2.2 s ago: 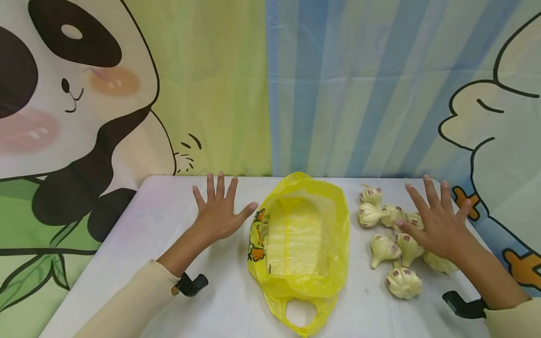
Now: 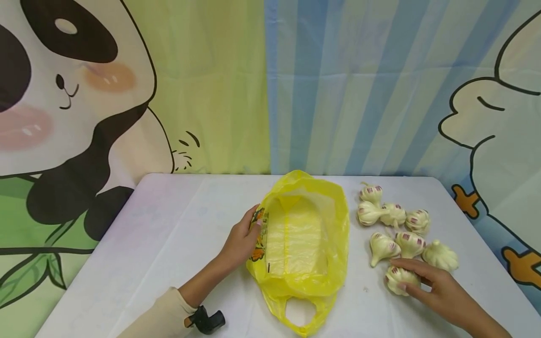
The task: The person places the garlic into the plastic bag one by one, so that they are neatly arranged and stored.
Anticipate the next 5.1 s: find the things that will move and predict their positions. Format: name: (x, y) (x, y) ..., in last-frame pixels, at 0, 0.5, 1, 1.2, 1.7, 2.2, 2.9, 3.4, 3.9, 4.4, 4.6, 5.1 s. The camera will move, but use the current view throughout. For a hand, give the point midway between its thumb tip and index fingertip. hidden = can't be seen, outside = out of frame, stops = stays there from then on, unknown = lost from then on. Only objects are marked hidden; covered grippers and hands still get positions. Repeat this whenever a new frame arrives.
white garlic bulb: (402, 280) (403, 275) (414, 263) (414, 260) (397, 251) (388, 244) (375, 233) (351, 222) (333, 215) (318, 214) (313, 212) (301, 211)
right hand: (393, 275) (394, 270) (407, 260) (410, 256) (394, 247) (388, 240) (372, 228) (347, 216) (328, 208) (313, 209) (306, 207) (292, 206)

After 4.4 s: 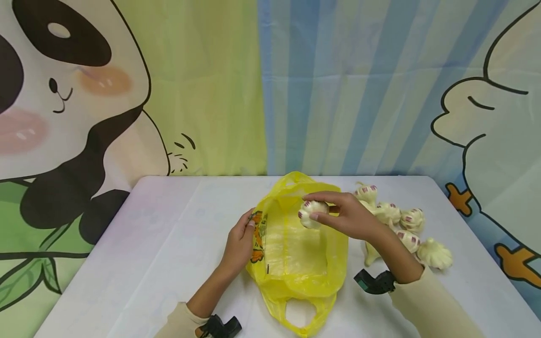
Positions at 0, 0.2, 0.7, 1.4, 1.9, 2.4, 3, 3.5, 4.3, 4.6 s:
white garlic bulb: (314, 214) (308, 212) (297, 211) (291, 210) (290, 220) (290, 224) stops
right hand: (308, 209) (302, 207) (288, 206) (281, 206) (280, 218) (279, 223) (280, 222) (288, 217) (307, 214) (321, 215)

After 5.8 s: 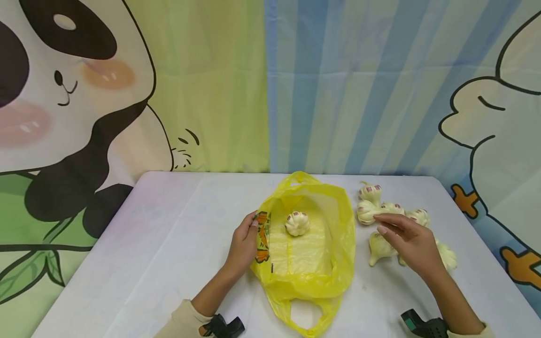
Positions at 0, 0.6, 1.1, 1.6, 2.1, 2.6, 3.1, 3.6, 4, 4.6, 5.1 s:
white garlic bulb: (380, 247) (380, 247) (380, 247) (379, 246) (379, 245) (382, 245) (382, 235) (378, 230) (376, 228) (365, 228) (349, 228)
right hand: (378, 225) (389, 228) (380, 230) (377, 234) (374, 237) (377, 234) (378, 226) (376, 219) (374, 218) (363, 221) (348, 223)

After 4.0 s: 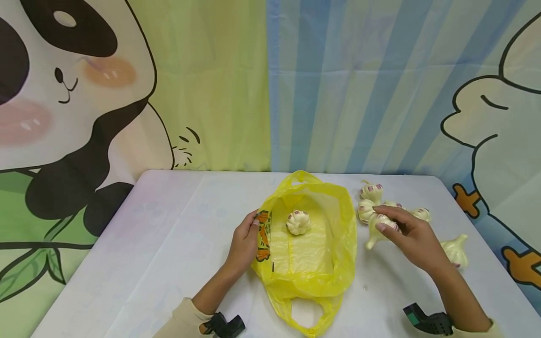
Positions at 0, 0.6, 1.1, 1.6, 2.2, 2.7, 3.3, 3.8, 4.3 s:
white garlic bulb: (381, 228) (372, 230) (359, 229) (340, 227) (329, 221) (327, 215) (320, 213) (319, 211) (315, 206)
right hand: (375, 217) (365, 220) (349, 223) (331, 222) (319, 215) (317, 208) (311, 205) (310, 204) (305, 199)

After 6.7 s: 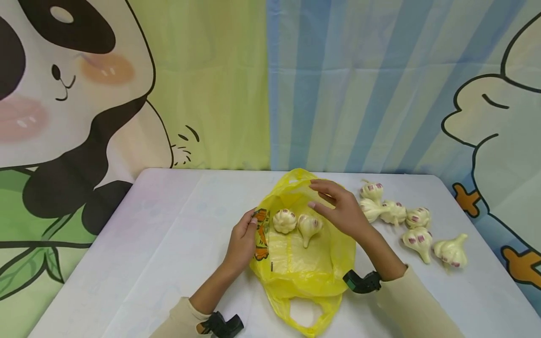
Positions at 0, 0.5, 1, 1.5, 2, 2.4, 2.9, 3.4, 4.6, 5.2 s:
white garlic bulb: (370, 210) (370, 210) (370, 210) (370, 210) (370, 210) (370, 210) (366, 211) (366, 213) (371, 202) (371, 198)
right hand: (308, 196) (330, 186) (354, 185) (365, 193) (368, 197) (364, 201) (360, 209) (359, 210) (363, 198) (363, 190)

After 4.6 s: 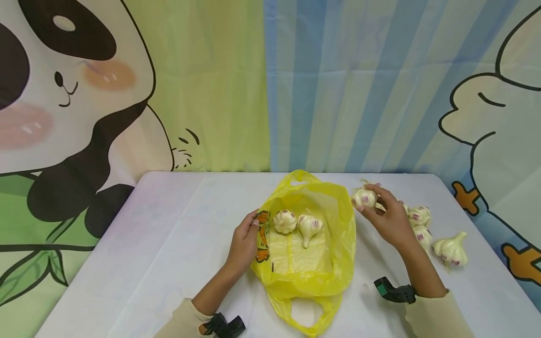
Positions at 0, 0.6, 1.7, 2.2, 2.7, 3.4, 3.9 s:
white garlic bulb: (364, 199) (364, 193) (338, 194) (322, 202) (304, 202) (297, 211) (298, 217)
right hand: (361, 197) (362, 189) (336, 193) (319, 201) (300, 201) (294, 210) (293, 217)

